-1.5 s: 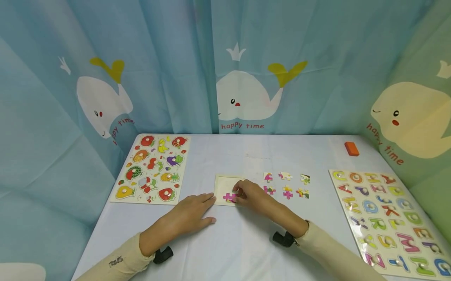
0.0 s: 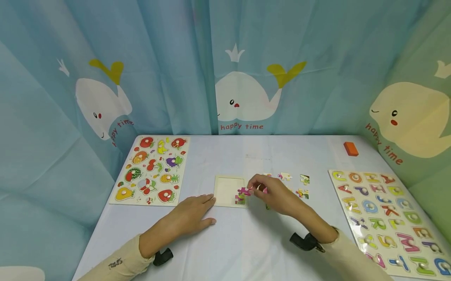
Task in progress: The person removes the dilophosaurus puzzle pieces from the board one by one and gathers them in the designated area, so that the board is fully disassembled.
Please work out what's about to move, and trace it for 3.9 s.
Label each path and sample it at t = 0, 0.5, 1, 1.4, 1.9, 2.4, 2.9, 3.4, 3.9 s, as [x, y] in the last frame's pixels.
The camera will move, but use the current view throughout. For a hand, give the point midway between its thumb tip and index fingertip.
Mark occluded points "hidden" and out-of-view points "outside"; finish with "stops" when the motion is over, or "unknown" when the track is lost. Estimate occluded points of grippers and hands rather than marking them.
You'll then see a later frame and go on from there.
pink jigsaw piece: [245, 191] [289, 206] stops
green and pink corner jigsaw piece: [240, 200] [240, 200] [240, 200] [240, 200] [240, 200] [240, 199] [240, 198] [276, 186] hidden
right hand: [259, 193] [301, 204] [300, 206] [291, 200] [256, 195] [248, 197] [250, 196] [286, 185] unknown

